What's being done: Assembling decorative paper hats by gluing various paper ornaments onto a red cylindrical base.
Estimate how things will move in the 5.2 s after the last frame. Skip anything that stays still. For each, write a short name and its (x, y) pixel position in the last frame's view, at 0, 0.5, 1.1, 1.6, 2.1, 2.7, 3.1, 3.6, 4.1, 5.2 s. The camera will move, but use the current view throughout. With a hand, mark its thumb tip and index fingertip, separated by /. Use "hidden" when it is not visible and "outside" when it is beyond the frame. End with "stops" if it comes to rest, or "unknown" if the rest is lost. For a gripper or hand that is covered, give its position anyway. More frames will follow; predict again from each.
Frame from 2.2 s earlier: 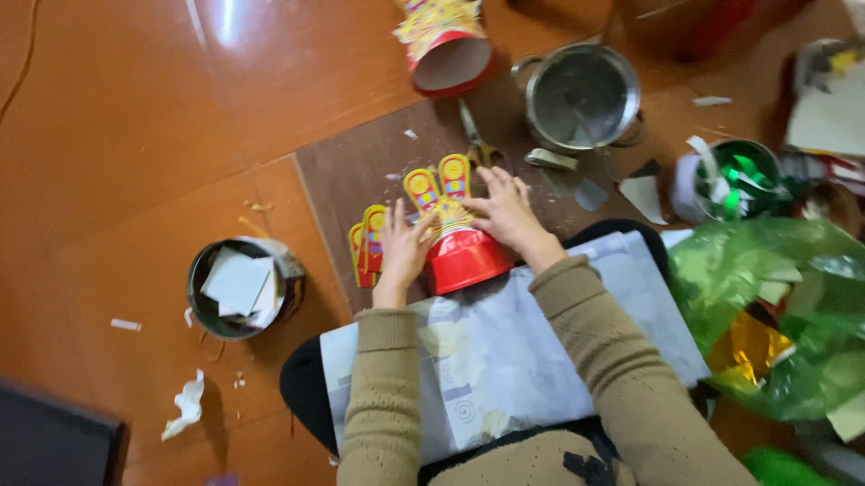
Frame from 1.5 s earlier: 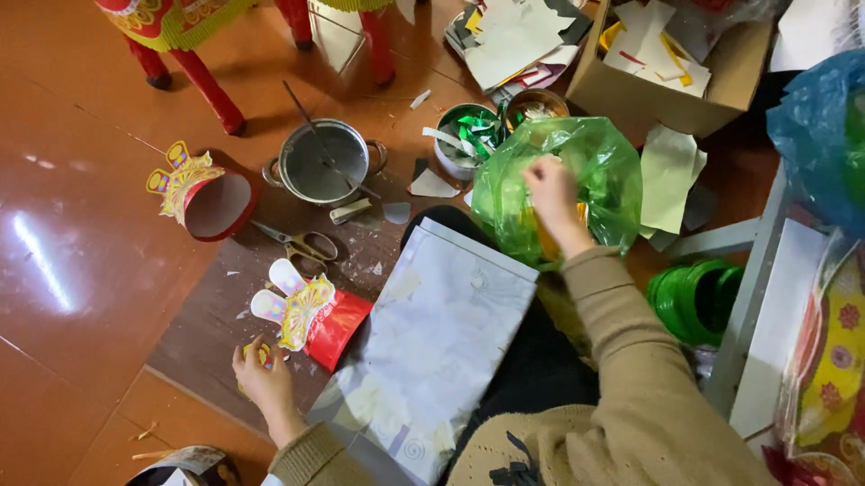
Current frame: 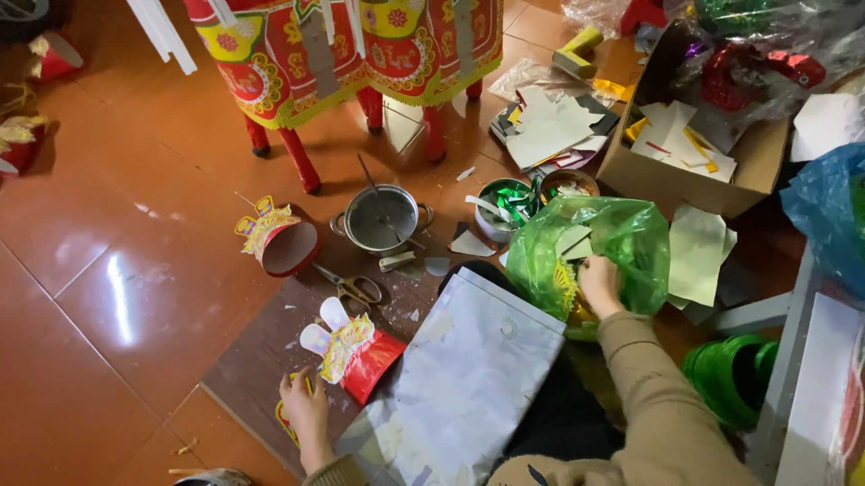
yellow fan-shaped paper ornament: (566, 279) (567, 255) (568, 219) (384, 304) (330, 361) (323, 363) (325, 372) (329, 374) (290, 383) (351, 378)
thin glue stick applicator: (406, 240) (406, 240) (406, 240) (399, 240) (393, 239) (401, 276) (346, 346) (343, 340) (366, 363) (409, 242)
left hand: (320, 377)/(309, 370) (323, 377)/(314, 369) (323, 369)/(317, 356) (334, 355)/(381, 350) (326, 375)/(316, 361) (319, 372)/(299, 359) (314, 375)/(293, 363) (316, 379)/(293, 363) (277, 395)/(253, 390) (341, 380)/(327, 362)
right hand: (585, 266)/(583, 271) (567, 274)/(578, 277) (583, 215)/(583, 213) (379, 331)/(371, 330) (409, 254)/(407, 247) (409, 282)/(400, 282) (391, 334)/(377, 334) (387, 337)/(373, 334) (395, 358)/(382, 358) (365, 338)/(333, 320)

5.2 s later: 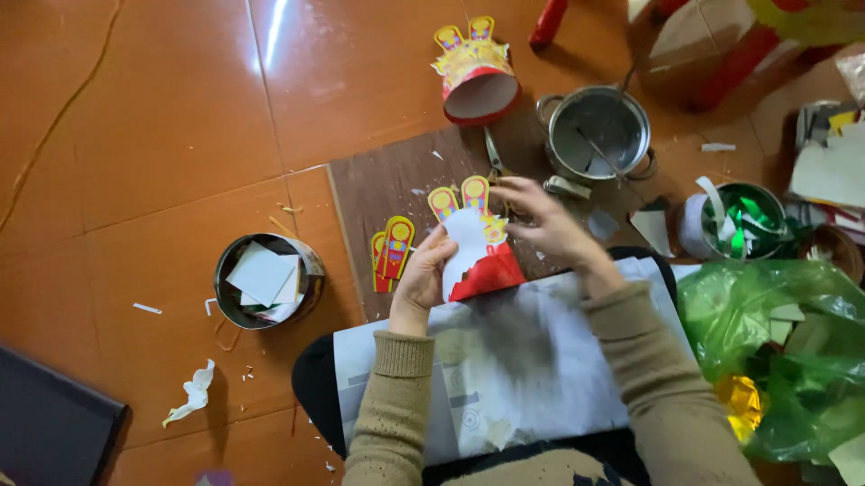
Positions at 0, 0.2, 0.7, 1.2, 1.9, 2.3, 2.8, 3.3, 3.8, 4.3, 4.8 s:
red paper hat with yellow fan and ear ornaments: (492, 257) (492, 257) (492, 257) (483, 249) (463, 210) (467, 212) (468, 208) (471, 209) (456, 207) (516, 227) (498, 242)
yellow fan-shaped paper ornament: (464, 247) (474, 261) (472, 253) (472, 256) (457, 232) (462, 235) (467, 237) (470, 240) (461, 232) (522, 251) (516, 255)
left hand: (455, 243)/(451, 216) (460, 246)/(469, 239) (474, 298)/(486, 291) (453, 253)/(466, 257) (428, 241)/(434, 237) (430, 249)/(439, 243) (431, 252)/(436, 245) (429, 249)/(437, 245) (418, 249)/(433, 242) (480, 277)/(505, 286) (472, 242)/(491, 216)
right hand: (507, 227)/(493, 188) (491, 235)/(479, 226) (502, 261)/(510, 260) (503, 270)/(507, 264) (502, 235)/(509, 229) (494, 240)/(521, 211) (510, 236)/(521, 204) (517, 229)/(521, 209) (508, 232)/(501, 224) (510, 227)/(477, 223) (525, 226)/(493, 229)

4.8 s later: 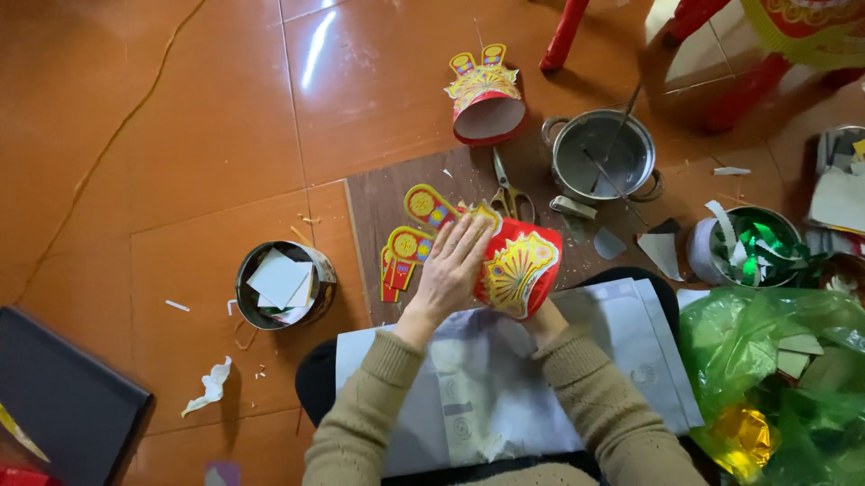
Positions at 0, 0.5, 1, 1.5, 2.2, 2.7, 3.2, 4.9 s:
red paper hat with yellow fan and ear ornaments: (500, 257) (490, 246) (436, 237) (409, 156) (411, 132) stops
yellow fan-shaped paper ornament: (519, 271) (513, 260) (462, 241) (428, 161) (405, 114) (405, 114) (405, 114) hidden
large white and grey paper sheet: (511, 379) (511, 379) (511, 379) (511, 379) (511, 379) (511, 379) (419, 358) (409, 334)
left hand: (475, 255)/(493, 230) (466, 251)/(457, 212) (407, 240)/(403, 241) (392, 241)/(371, 241) (396, 242)/(387, 234) (385, 256)/(381, 247) (253, 365)/(252, 352) (198, 442)/(198, 436)
right hand: (529, 243)/(498, 245) (507, 229)/(475, 238) (499, 219)/(463, 231) (425, 178)/(425, 181) (424, 201)/(427, 197) (451, 294)/(458, 295) (434, 288)/(447, 290) (398, 254)/(419, 260)

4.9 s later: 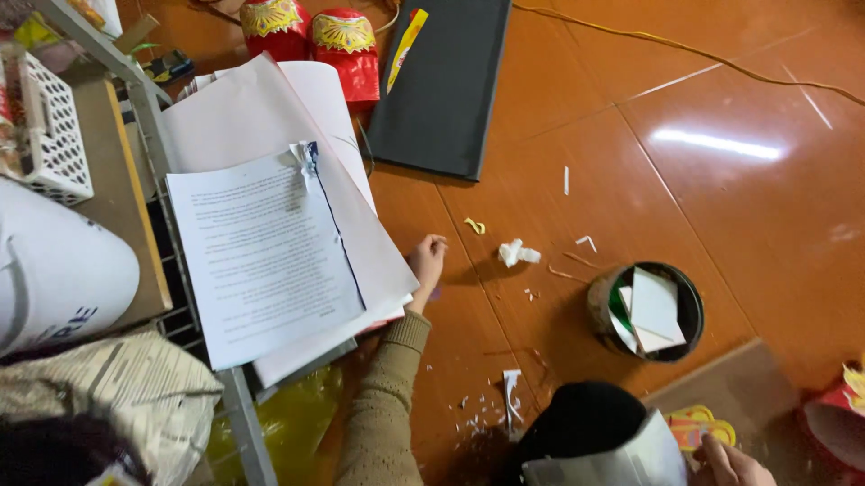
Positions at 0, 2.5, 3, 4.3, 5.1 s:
red paper hat base: (346, 55) (406, 51) hidden (651, 177) (651, 177)
large white and grey paper sheet: (622, 466) hidden hidden (567, 432) outside
left hand: (441, 245)/(446, 243) (467, 204)/(467, 197) (473, 209)/(473, 203) (454, 215)/(455, 216) (482, 353)/(482, 340)
right hand: (710, 439)/(702, 459) outside (322, 8)/outside (641, 419)/(636, 456) (669, 476)/outside

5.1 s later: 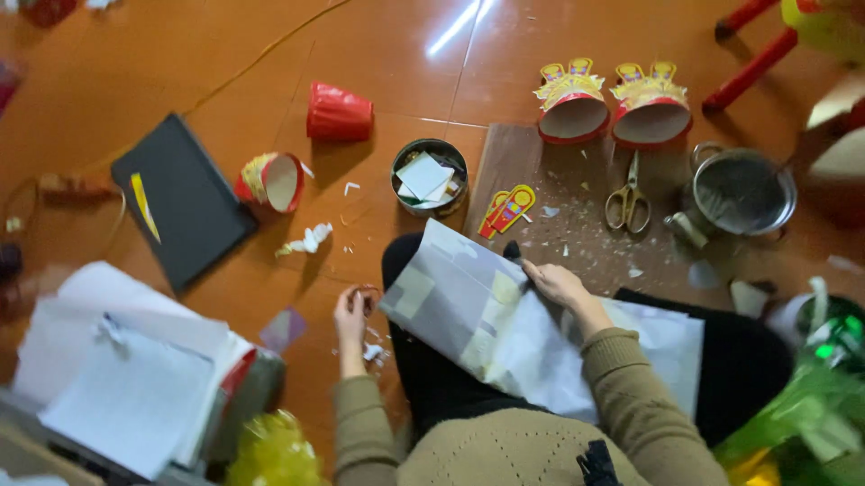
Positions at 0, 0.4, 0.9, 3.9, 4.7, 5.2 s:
red and yellow ear-shaped paper ornament: (512, 208) (512, 208) (512, 208) (532, 205) (566, 207) (571, 209)
large white and grey paper sheet: (520, 331) (502, 333) (474, 320) (502, 331) stops
left hand: (360, 294)/(358, 287) (380, 226)/(390, 224) (348, 201)/(354, 198) (522, 221)/(518, 213) (566, 234)/(561, 201) (523, 220)/(521, 193)
right hand: (524, 262)/(533, 285) (516, 282)/(520, 309) (524, 269)/(538, 295) (750, 313)/(726, 294) (551, 254)/(560, 234) (559, 247)/(561, 233)

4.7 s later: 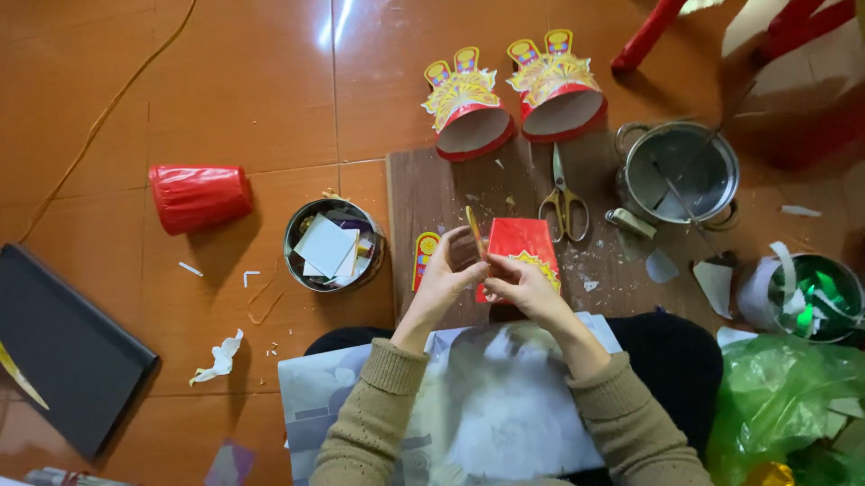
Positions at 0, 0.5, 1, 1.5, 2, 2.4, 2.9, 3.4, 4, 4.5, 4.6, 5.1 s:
thin glue stick applicator: (677, 197) (677, 197) (677, 197) (675, 202) (673, 205) (646, 195) (552, 243) (541, 253) (574, 255) (564, 239) (567, 262) hidden
red and yellow ear-shaped paper ornament: (476, 236) (483, 233) (474, 242) (472, 245) (529, 299) (513, 279) (517, 293) stops
red and yellow ear-shaped paper ornament: (427, 254) (437, 250) (471, 238) (468, 252) (514, 315) (506, 304) (511, 319) stops
left hand: (489, 270)/(468, 228) (441, 263)/(424, 231) (486, 273)/(472, 235) (469, 265)/(468, 248) (520, 298)/(524, 298) (501, 287)/(506, 280) (504, 298)/(508, 295) (504, 298)/(509, 296) (504, 300)/(511, 297) (503, 302)/(509, 298) stops
right hand: (487, 287)/(486, 257) (491, 280)/(487, 256) (488, 283)/(482, 262) (485, 288)/(491, 251) (670, 227)/(664, 209) (644, 250)/(649, 234) (599, 265)/(586, 259) (592, 263)/(579, 258) (621, 261)/(616, 256) (604, 262)/(599, 259) (614, 270)/(608, 267) (621, 244)/(609, 235)

